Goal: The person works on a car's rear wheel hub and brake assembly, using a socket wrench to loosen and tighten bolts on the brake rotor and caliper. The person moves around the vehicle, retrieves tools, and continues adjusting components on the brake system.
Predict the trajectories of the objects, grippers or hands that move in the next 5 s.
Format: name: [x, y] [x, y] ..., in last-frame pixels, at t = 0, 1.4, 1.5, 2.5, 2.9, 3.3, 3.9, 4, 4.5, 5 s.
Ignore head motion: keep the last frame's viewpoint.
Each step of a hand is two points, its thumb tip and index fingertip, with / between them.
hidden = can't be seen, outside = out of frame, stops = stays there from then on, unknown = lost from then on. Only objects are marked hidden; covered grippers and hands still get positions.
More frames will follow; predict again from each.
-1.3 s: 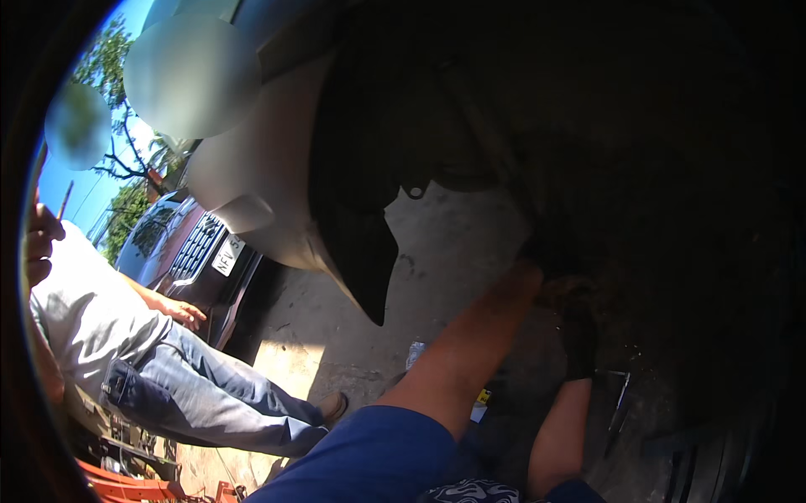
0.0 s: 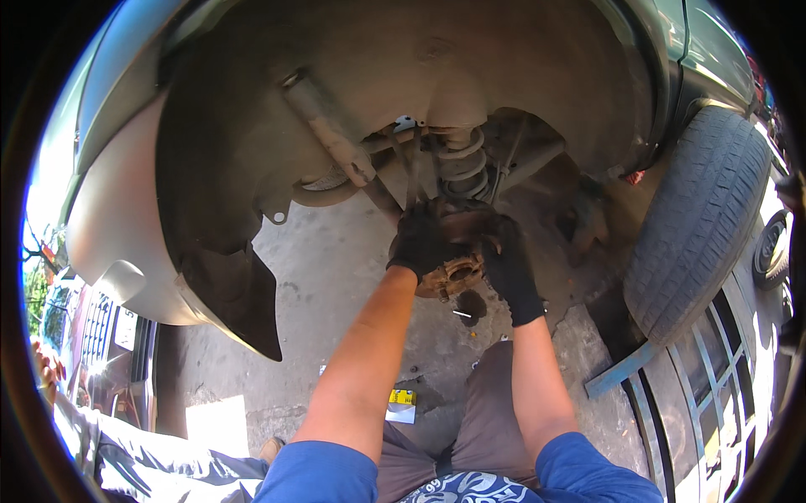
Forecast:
right hand: [482, 241]/[492, 219] [494, 280]/[490, 288] [491, 280]/[490, 287] [491, 276]/[492, 277] [488, 276]/[493, 276] [488, 279]/[482, 278] [486, 278]/[490, 275] [479, 279]/[485, 274] [489, 274]/[485, 277] [485, 272]/[493, 272]

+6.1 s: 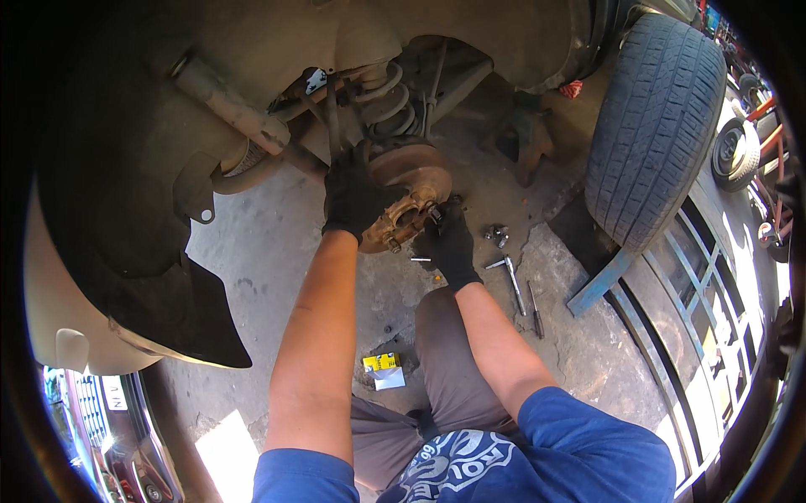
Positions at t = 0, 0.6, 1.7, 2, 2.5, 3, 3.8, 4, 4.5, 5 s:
small chrome ratchet wrench: [514, 283] [514, 283] [514, 283] [511, 270] [533, 281] [560, 264] [483, 322] [465, 335] [465, 335] hidden
left hand: [401, 187]/[367, 143] [401, 190]/[369, 144] [384, 180]/[378, 145] [390, 179]/[380, 147] [404, 181]/[375, 143] [412, 177]/[383, 144] [391, 162]/[379, 145] [392, 163]/[385, 158] [309, 461]/[295, 451] outside
right hand: [436, 211]/[442, 213] [430, 215]/[440, 213] [444, 215]/[437, 225] [509, 278]/[521, 270] [537, 287]/[544, 283] [561, 272]/[567, 269] [506, 321]/[505, 318] [514, 293]/[511, 293] [533, 329]/[534, 326] [198, 427]/[209, 424]

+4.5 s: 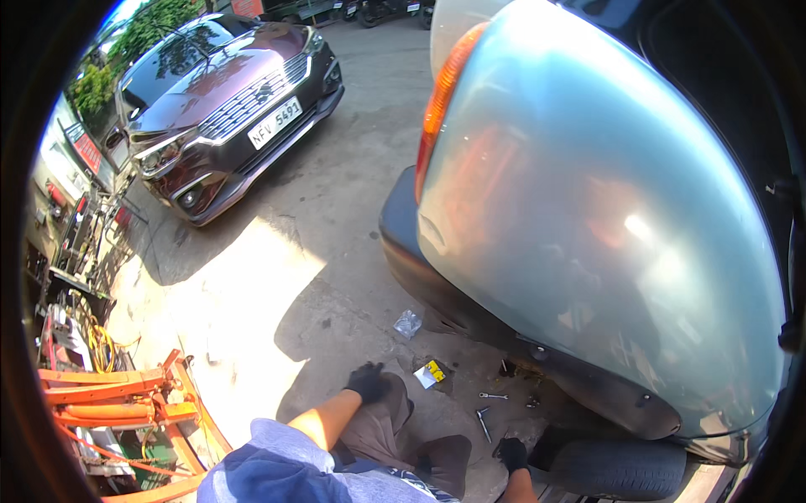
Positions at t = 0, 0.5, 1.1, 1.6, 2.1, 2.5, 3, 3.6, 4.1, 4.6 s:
left hand: [389, 383]/[380, 367] [229, 377]/[227, 387] [299, 133]/[298, 139] [347, 127]/[344, 133] [463, 26]/[462, 29] [468, 68]/[465, 72] [554, 72]/[554, 75] [623, 94]/[621, 95] [611, 139]/[613, 145] [600, 143]/[602, 148]
right hand: [499, 446]/[499, 446] [361, 306]/[365, 310] [405, 122]/[409, 130] [450, 83]/[455, 91] [506, 84]/[505, 92] [543, 64]/[545, 71] [569, 83]/[569, 87] [607, 89]/[604, 91] [592, 157]/[587, 161] [572, 198]/[570, 200]

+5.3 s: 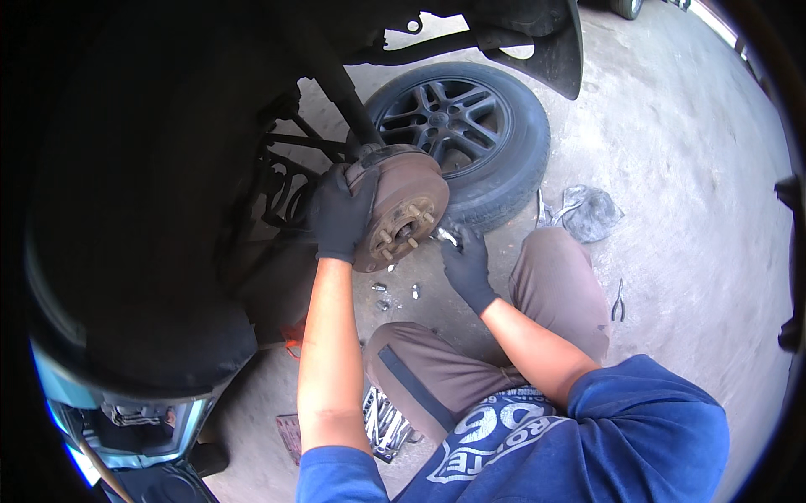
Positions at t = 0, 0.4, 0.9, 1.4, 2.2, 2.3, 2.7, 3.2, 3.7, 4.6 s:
chrome lug nut: [446, 236] [439, 227] [435, 225] [436, 220] [432, 216] [432, 215] [443, 228] [444, 226] [450, 230] [447, 221]
left hand: [378, 174]/[349, 168] [376, 173]/[349, 171] [377, 172]/[351, 170] [377, 170]/[351, 167] [374, 166]/[352, 161] [374, 166]/[353, 161] [363, 202]/[331, 187] [420, 243]/[431, 240] [439, 221]/[448, 221] [379, 269]/[392, 273]
right hand: [446, 241]/[448, 231] [441, 231]/[442, 223] [432, 226]/[439, 224] [436, 223]/[441, 219] [434, 214]/[426, 220] [430, 221]/[429, 220] [437, 229]/[446, 220] [438, 227]/[440, 220] [447, 229]/[452, 219] [454, 229]/[448, 241]

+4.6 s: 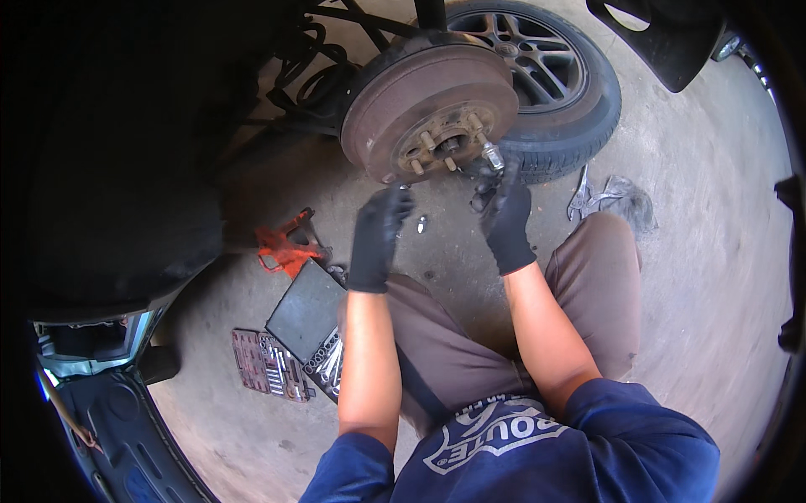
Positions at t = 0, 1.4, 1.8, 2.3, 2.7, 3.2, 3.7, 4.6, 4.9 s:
chrome lug nut: [422, 224] [437, 185] [431, 178] [438, 170] [436, 174] [433, 178] [426, 185] stops
large steel ratchet wrench: hidden hidden hidden [360, 349] [360, 349] [360, 349] [360, 349] [347, 343] [343, 341]
left hand: [397, 185]/[410, 195] [418, 186]/[440, 180] [423, 177]/[438, 178] [442, 156]/[456, 164] [455, 158]/[447, 161] [327, 381]/[323, 379] [339, 388]/[335, 381] [387, 331]/[379, 326] [349, 340]/[333, 339]
right hand: [497, 167]/[485, 179] [436, 198]/[444, 181] [436, 190]/[442, 178] [463, 174]/[463, 174] [460, 179]/[478, 150] [467, 152]/[456, 169] [509, 187]/[500, 198] [520, 206]/[515, 210] [486, 235]/[482, 226]

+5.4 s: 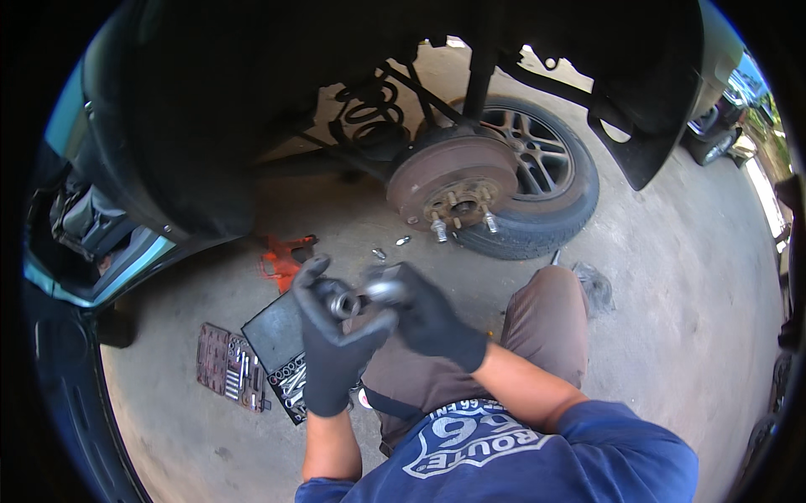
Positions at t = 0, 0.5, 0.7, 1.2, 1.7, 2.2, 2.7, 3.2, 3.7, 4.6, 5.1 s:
large steel ratchet wrench: [387, 290] [500, 290] [496, 293] [487, 284] [491, 371] [509, 265] [487, 251] [493, 241] [507, 242] [496, 239] [481, 252]
steel socket: [341, 303] [429, 267] [467, 289] [471, 277] [468, 366] [501, 248] [488, 233] stops
left hand: [384, 305]/[345, 277] [453, 262]/[444, 275] [470, 294]/[464, 276] [481, 291]/[474, 271] [486, 384]/[504, 359] [462, 147]/[433, 123] [463, 150]/[435, 134] [429, 141]/[436, 129] [455, 172]/[433, 144] stops
right hand: [378, 308]/[371, 279] [491, 304]/[483, 294] [505, 294]/[486, 291] [495, 287]/[486, 284] [489, 378]/[482, 327] [491, 271]/[509, 258] [475, 247]/[496, 237] [478, 250]/[469, 240] [494, 250]/[487, 251] [477, 265]/[463, 261] [497, 245]/[481, 259]

